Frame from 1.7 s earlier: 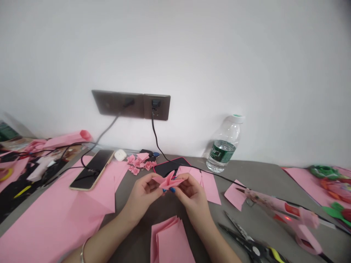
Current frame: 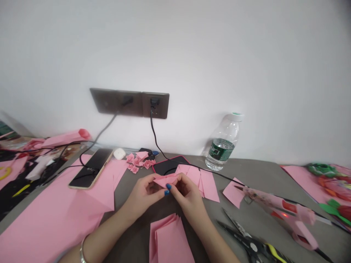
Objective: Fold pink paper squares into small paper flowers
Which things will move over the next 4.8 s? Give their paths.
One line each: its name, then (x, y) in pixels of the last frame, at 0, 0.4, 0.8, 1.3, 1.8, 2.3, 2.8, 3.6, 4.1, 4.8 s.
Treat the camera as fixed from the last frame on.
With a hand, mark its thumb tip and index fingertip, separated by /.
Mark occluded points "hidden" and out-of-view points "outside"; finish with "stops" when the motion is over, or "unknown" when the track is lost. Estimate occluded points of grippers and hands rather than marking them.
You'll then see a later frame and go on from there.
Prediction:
folded pink paper piece: (167, 180) (165, 181) (166, 180) (166, 184) (168, 190) (171, 201) (170, 196) (168, 186) (166, 189) (164, 185)
left hand: (168, 190)/(169, 182) (166, 187)/(169, 185) (166, 182)/(162, 189) (164, 183)/(155, 195) (170, 189)/(166, 202) (171, 192)/(166, 207) (169, 190)/(160, 201) (164, 184)/(153, 196) (164, 182)/(159, 196) (165, 179)/(166, 182)
right hand: (167, 183)/(172, 189) (171, 181)/(172, 177) (170, 182)/(170, 183) (169, 183)/(171, 189) (168, 183)/(171, 195) (169, 184)/(176, 198) (171, 182)/(173, 195) (172, 179)/(177, 194) (170, 182)/(173, 196) (169, 183)/(172, 183)

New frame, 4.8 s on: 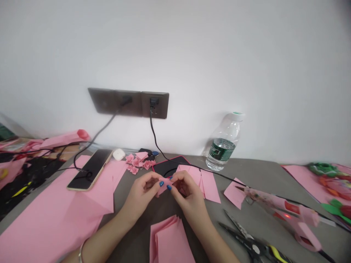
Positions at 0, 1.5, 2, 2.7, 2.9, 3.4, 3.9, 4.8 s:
folded pink paper piece: (164, 186) (171, 186) (168, 186) (169, 181) (170, 184) (170, 186) (169, 188) (167, 188)
left hand: (165, 181)/(166, 183) (168, 191)/(171, 197) (168, 190)/(172, 194) (164, 187)/(171, 189) (165, 190)/(173, 195) (167, 192)/(170, 202) (167, 188)/(170, 203) (163, 186)/(159, 203)
right hand: (170, 184)/(172, 184) (177, 182)/(169, 183) (175, 185)/(164, 184) (177, 183)/(171, 174) (172, 182)/(172, 187) (172, 181)/(173, 191) (171, 183)/(173, 194) (170, 184)/(170, 193)

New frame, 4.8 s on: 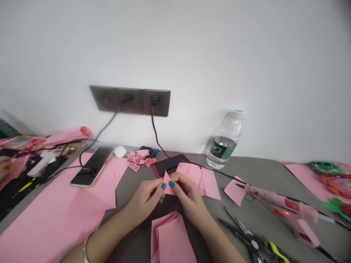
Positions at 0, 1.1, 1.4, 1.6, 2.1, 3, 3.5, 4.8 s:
left hand: (164, 183)/(160, 199) (170, 190)/(177, 192) (171, 187)/(175, 196) (171, 185)/(175, 195) (168, 183)/(174, 194) (163, 178)/(166, 191) (168, 185)/(172, 192) (166, 180)/(165, 187)
right hand: (171, 180)/(171, 189) (175, 178)/(180, 177) (174, 180)/(173, 173) (175, 181)/(170, 175) (173, 182)/(168, 184) (177, 180)/(174, 179) (170, 181)/(171, 186) (171, 181)/(171, 188)

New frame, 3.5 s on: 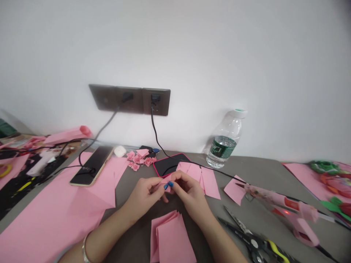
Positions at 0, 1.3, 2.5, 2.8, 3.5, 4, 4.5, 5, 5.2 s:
folded pink paper piece: (167, 183) (165, 178) (163, 193) (163, 193) (163, 188) (163, 179) (168, 185) (162, 183) (162, 182)
left hand: (167, 184)/(172, 191) (166, 179)/(164, 186) (164, 182)/(160, 197) (163, 182)/(153, 197) (168, 185)/(162, 200) (164, 180)/(163, 185) (169, 182)/(170, 184) (163, 175)/(162, 178) (164, 176)/(163, 172)
right hand: (169, 181)/(170, 185) (171, 180)/(171, 187) (168, 185)/(170, 194) (167, 186)/(170, 195) (169, 182)/(171, 192) (170, 180)/(170, 184) (172, 181)/(169, 184) (170, 184)/(163, 189) (170, 185)/(166, 187)

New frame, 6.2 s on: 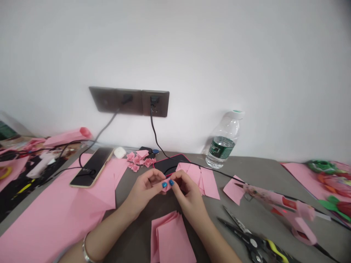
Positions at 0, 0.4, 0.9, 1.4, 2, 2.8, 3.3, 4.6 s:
folded pink paper piece: (167, 185) (164, 184) (163, 182) (165, 182) (166, 176) (164, 177) (167, 185) (162, 185)
left hand: (169, 182)/(165, 181) (170, 189)/(167, 181) (167, 186)/(165, 180) (171, 187)/(166, 181) (167, 180)/(162, 186) (167, 180)/(165, 193) (166, 184)/(159, 198) (163, 179)/(158, 192)
right hand: (171, 180)/(169, 182) (172, 179)/(168, 182) (170, 179)/(170, 184) (173, 177)/(174, 185) (171, 179)/(172, 187) (170, 180)/(173, 188) (172, 180)/(170, 180) (175, 181)/(170, 180)

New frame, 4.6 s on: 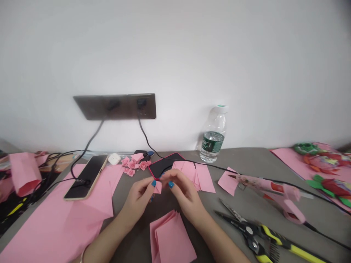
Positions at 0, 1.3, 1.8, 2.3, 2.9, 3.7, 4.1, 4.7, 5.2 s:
folded pink paper piece: (157, 187) (161, 193) (161, 188) (161, 191) (159, 188) (162, 191) (161, 192) (164, 191) (162, 183)
left hand: (157, 181)/(155, 195) (159, 185)/(157, 203) (158, 187)/(156, 202) (160, 186)/(154, 205) (158, 183)/(155, 197) (160, 184)/(160, 198) (160, 184)/(159, 199) (163, 185)/(158, 200) (160, 184)/(166, 191)
right hand: (169, 181)/(164, 181) (163, 185)/(165, 193) (164, 181)/(166, 191) (164, 183)/(166, 194) (161, 187)/(161, 194) (163, 183)/(166, 193) (163, 183)/(165, 193) (165, 182)/(168, 194) (168, 181)/(162, 179)

